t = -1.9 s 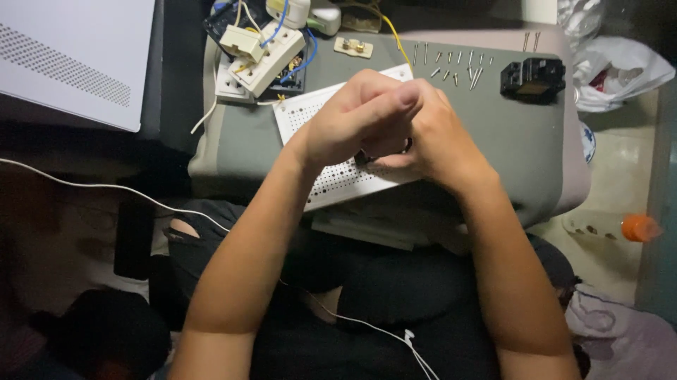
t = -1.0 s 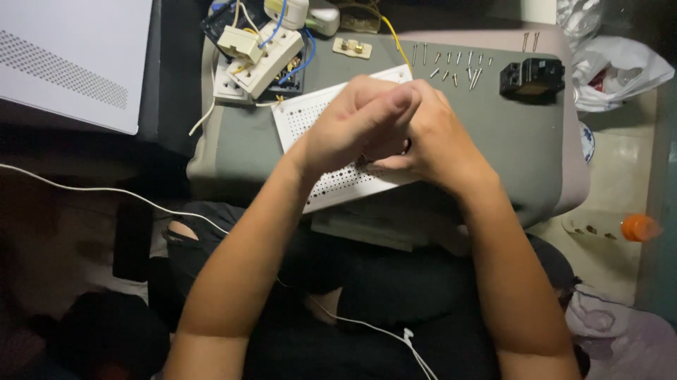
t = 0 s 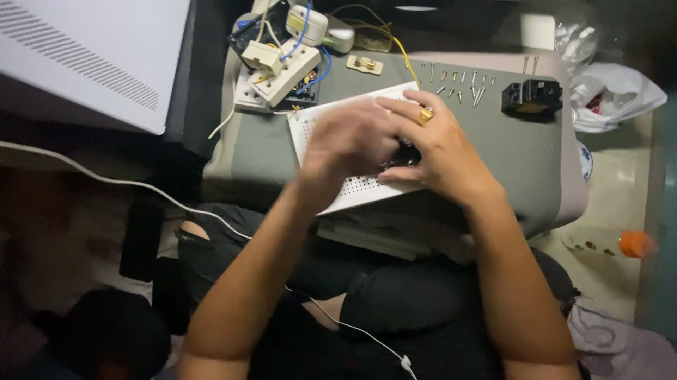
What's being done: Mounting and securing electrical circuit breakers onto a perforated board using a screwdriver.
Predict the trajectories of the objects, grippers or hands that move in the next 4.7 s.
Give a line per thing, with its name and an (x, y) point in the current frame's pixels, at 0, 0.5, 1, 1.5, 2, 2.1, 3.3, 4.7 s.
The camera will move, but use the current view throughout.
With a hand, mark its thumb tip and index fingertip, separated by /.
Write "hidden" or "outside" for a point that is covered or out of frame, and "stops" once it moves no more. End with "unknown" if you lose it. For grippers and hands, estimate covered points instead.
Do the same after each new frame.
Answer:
white perforated board with mounted breakers: (365, 148) (363, 148) (364, 183) (386, 167) (394, 156) (392, 154) (390, 149) (387, 158)
black-handled screwdriver: hidden (274, 160) (261, 195) (377, 246) hidden hidden hidden hidden
left hand: (386, 121)/(390, 153) (320, 134)/(314, 123) (322, 195)/(297, 196) (383, 253)/(369, 246) (353, 130)/(366, 151) (358, 105)/(372, 134) (430, 146)/(438, 159) (421, 106)/(412, 143)
right hand: (381, 177)/(382, 117) (358, 165)/(388, 119) (381, 199)/(369, 147) (410, 177)/(381, 121) (383, 180)/(381, 124) (378, 176)/(381, 129) (377, 155)/(366, 131) (381, 177)/(389, 144)

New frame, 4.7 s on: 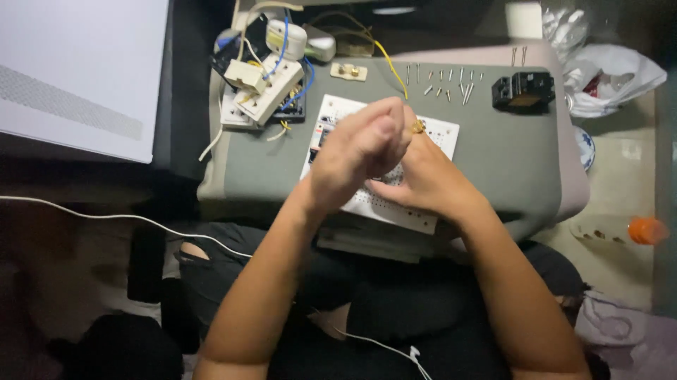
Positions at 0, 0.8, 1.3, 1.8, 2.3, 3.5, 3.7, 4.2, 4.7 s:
white perforated board with mounted breakers: (379, 163) (378, 164) (381, 166) (383, 176) (349, 171) (359, 165) (356, 164) (339, 165) (369, 149)
left hand: (396, 118)/(393, 154) (411, 120)/(405, 134) (382, 161)/(384, 175) (432, 156)/(460, 132) (338, 173)/(330, 137) (343, 172)/(342, 141) (343, 171)/(343, 140) (367, 163)/(369, 128) (374, 155)/(390, 139)
right hand: (374, 182)/(379, 149) (370, 186)/(377, 150) (371, 176)/(383, 140) (393, 165)/(433, 109) (345, 155)/(351, 158) (358, 159)/(379, 183) (363, 149)/(382, 159) (366, 158)/(386, 116) (364, 175)/(368, 128)

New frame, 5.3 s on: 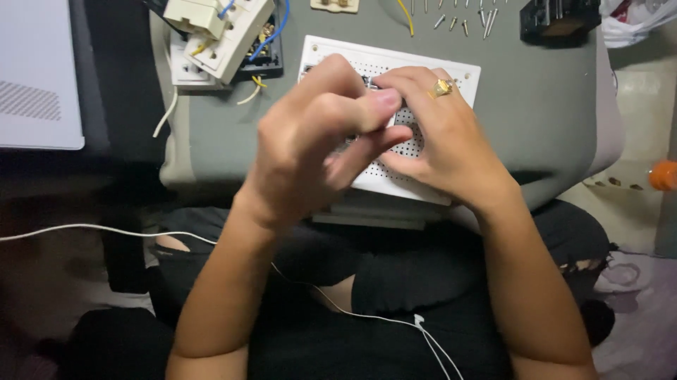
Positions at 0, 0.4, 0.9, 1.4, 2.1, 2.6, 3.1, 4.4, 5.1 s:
white perforated board with mounted breakers: (381, 119) (382, 127) (389, 132) (386, 131) (388, 133) (393, 134) (393, 134) (384, 136) (392, 137)
left hand: (402, 127)/(382, 105) (386, 128)/(394, 125) (349, 146)/(362, 139) (341, 150)/(355, 126) (364, 160)/(363, 159) (368, 161)/(363, 168) (366, 193)/(377, 141) (403, 154)/(387, 152) (361, 162)/(347, 177)
right hand: (384, 144)/(378, 88) (377, 149)/(392, 101) (379, 156)/(397, 91) (384, 159)/(393, 90) (391, 156)/(393, 93) (400, 145)/(391, 102) (392, 153)/(395, 91) (388, 155)/(389, 103) (392, 154)/(393, 104)

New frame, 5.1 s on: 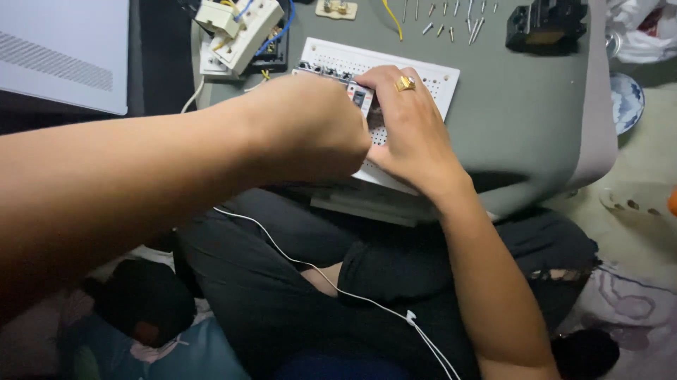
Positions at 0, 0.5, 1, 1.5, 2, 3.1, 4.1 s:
left hand: (331, 134)/(318, 146) (333, 131)/(350, 110) (341, 128)/(332, 142) (326, 126)/(340, 128) (342, 140)/(341, 139) (333, 129)/(319, 143) (336, 113)/(332, 121)
right hand: (361, 130)/(360, 84) (357, 128)/(365, 78) (371, 103)/(370, 98) (366, 125)/(361, 82) (368, 129)/(353, 77) (365, 132)/(355, 81) (356, 138)/(362, 86)

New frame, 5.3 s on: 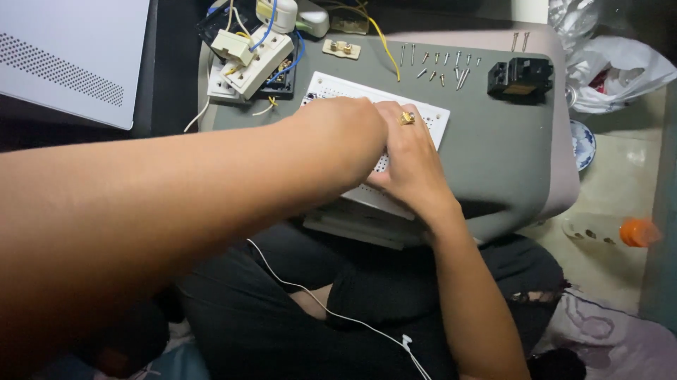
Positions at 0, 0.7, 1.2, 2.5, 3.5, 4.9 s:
black circuit breaker: (519, 78) (519, 78) (519, 78) (519, 78) (519, 78) (610, 78)
left hand: (349, 158)/(348, 149) (359, 160)/(351, 144) (380, 169)/(368, 161) (352, 172)/(366, 151) (344, 140)/(334, 127) (489, 45)/(508, 45)
right hand: (355, 164)/(367, 114) (361, 165)/(368, 118) (357, 156)/(368, 116) (367, 169)/(374, 120) (363, 169)/(362, 115) (586, 87)/(647, 58)

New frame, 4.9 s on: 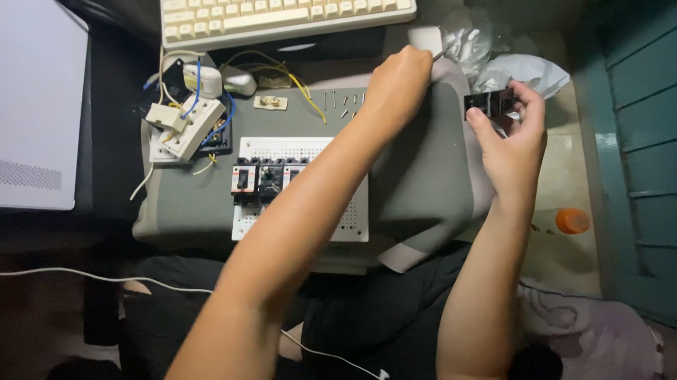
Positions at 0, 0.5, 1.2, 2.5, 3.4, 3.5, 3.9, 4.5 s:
black-handled screwdriver: (436, 57) (429, 54) (382, 72) (309, 211) (240, 188) (239, 188) (243, 189) (247, 189)
black circuit breaker: (490, 103) (487, 106) (452, 110) (322, 179) stops
left hand: (397, 86)/(412, 85) (396, 85)/(411, 76) (372, 111)/(376, 95) (301, 203)/(308, 201) (248, 191)/(250, 179) (246, 192)/(249, 179) (250, 194)/(253, 181) (253, 196)/(255, 179)
right hand: (473, 114)/(512, 85) (466, 122)/(507, 82) (432, 134)/(463, 85) (315, 219)/(314, 162) stops

